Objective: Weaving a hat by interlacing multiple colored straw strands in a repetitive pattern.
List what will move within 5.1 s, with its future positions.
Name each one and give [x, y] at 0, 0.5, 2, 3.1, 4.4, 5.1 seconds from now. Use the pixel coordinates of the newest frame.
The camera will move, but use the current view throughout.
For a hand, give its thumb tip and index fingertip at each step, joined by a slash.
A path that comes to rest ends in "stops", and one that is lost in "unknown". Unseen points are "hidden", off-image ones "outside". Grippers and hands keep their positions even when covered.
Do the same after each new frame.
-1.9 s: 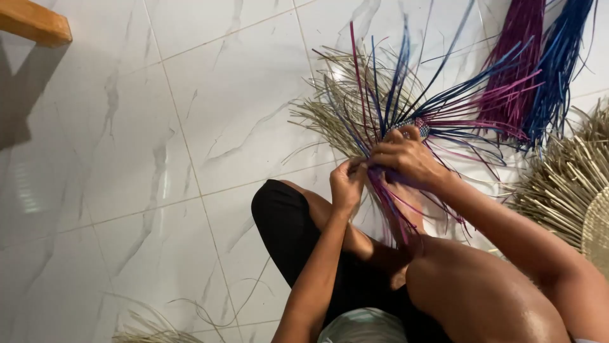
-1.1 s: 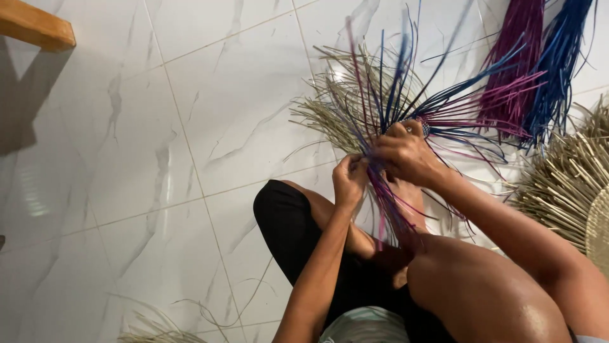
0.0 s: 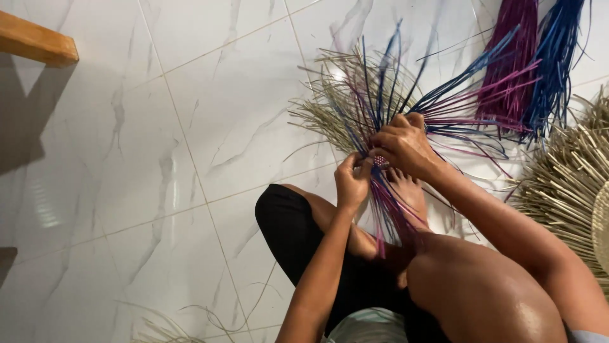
left hand: [371, 161]/[369, 163] [374, 160]/[372, 163] [383, 161]/[377, 163] [379, 162]/[370, 163] [365, 171]/[362, 168] [366, 167]/[363, 164]
right hand: [370, 149]/[377, 147] [373, 150]/[378, 148] [391, 184]/[393, 183] [384, 163]/[375, 157] [387, 168]/[394, 162] [388, 166]/[387, 159]

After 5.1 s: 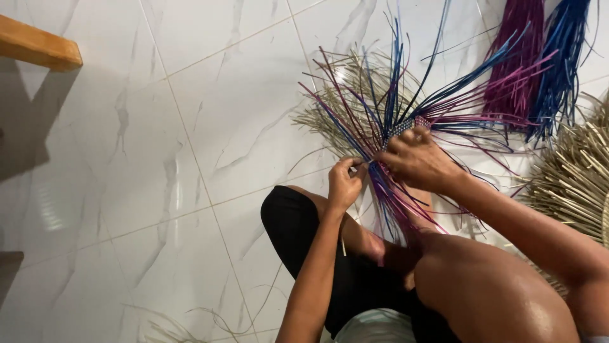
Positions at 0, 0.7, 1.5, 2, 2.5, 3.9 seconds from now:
right hand: [389, 166]/[388, 159] [367, 163]/[376, 157] [361, 157]/[376, 144] [370, 156]/[372, 153] [375, 163]/[380, 163] [368, 159]/[378, 155]

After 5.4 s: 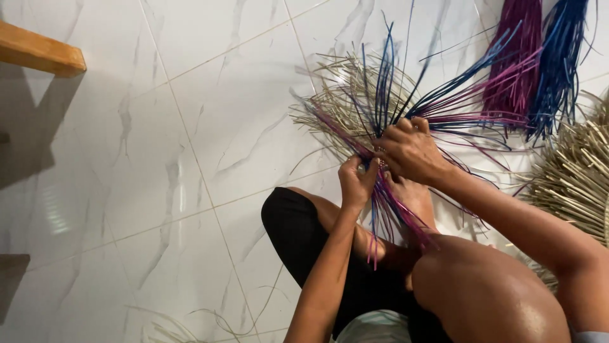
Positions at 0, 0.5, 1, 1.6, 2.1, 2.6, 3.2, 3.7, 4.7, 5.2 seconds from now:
left hand: [377, 158]/[375, 161] [379, 158]/[375, 169] [381, 158]/[374, 162] [367, 155]/[366, 160] [367, 165]/[364, 163] [366, 167]/[360, 164] [363, 158]/[360, 156] [361, 156]/[361, 156] [363, 158]/[364, 154] [367, 158]/[367, 155]
right hand: [373, 152]/[380, 148] [389, 175]/[394, 174] [386, 157]/[388, 153] [391, 163]/[394, 171] [386, 164]/[383, 169] [386, 165]/[382, 167] [360, 152]/[373, 144] [360, 155]/[367, 149] [363, 157]/[372, 150] [366, 148]/[374, 144]

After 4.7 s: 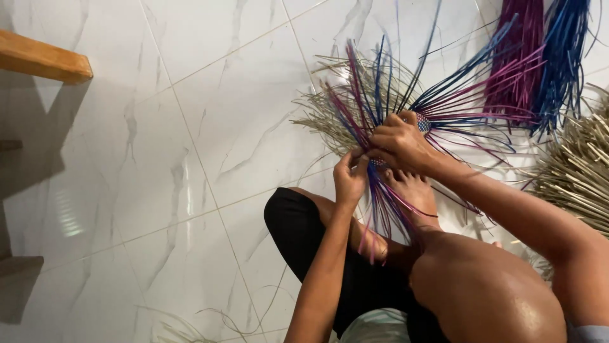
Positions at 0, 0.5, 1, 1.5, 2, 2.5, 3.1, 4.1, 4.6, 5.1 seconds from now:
left hand: [366, 157]/[367, 154] [371, 158]/[371, 155] [375, 159]/[374, 160] [375, 157]/[373, 162] [377, 157]/[375, 160] [374, 158]/[372, 162] [378, 155]/[376, 161] [386, 150]/[380, 161] [388, 158]/[381, 164] [383, 158]/[373, 160]
right hand: [366, 157]/[376, 150] [369, 148]/[377, 144] [374, 148]/[378, 149] [379, 159]/[382, 161] [374, 154]/[379, 143] [383, 156]/[385, 161] [375, 149]/[384, 148] [387, 158]/[395, 143] [393, 155]/[394, 153] [385, 157]/[383, 153]

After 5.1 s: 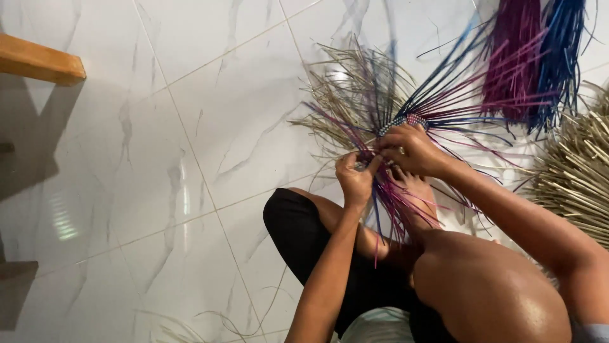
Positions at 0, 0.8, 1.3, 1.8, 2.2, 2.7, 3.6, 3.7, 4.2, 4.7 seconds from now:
left hand: [381, 156]/[371, 158] [376, 171]/[367, 163] [367, 167]/[362, 161] [365, 166]/[365, 161] [365, 162]/[366, 159] [371, 155]/[362, 157] [370, 159]/[369, 159] [375, 158]/[374, 158] [369, 154]/[369, 154] [371, 151]/[373, 154]
right hand: [383, 155]/[381, 151] [388, 164]/[388, 173] [385, 164]/[381, 168] [368, 160]/[373, 155] [371, 169]/[374, 157] [369, 150]/[380, 143] [376, 160]/[380, 156] [374, 157]/[380, 152] [378, 162]/[383, 161] [375, 156]/[381, 154]

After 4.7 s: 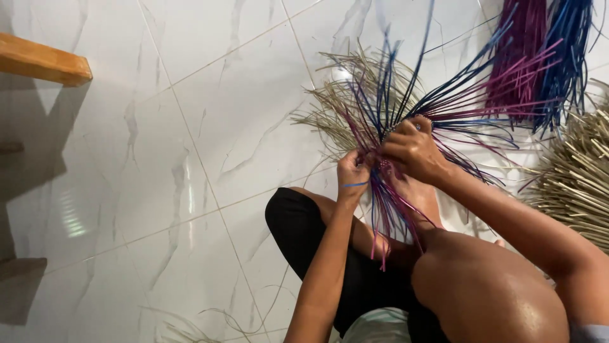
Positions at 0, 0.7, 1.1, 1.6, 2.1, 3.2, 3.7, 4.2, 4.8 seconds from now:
left hand: [374, 152]/[376, 155] [375, 154]/[375, 161] [381, 156]/[379, 158] [374, 151]/[372, 156] [379, 147]/[373, 165] [375, 155]/[373, 162] [380, 157]/[372, 172] [381, 166]/[374, 163] [369, 170]/[366, 166]
right hand: [378, 157]/[385, 155] [382, 160]/[389, 160] [377, 148]/[385, 146] [383, 149]/[394, 156] [383, 205]/[380, 205] [370, 175]/[367, 171] [378, 206]/[375, 200] [390, 163]/[397, 179] [383, 165]/[384, 173]

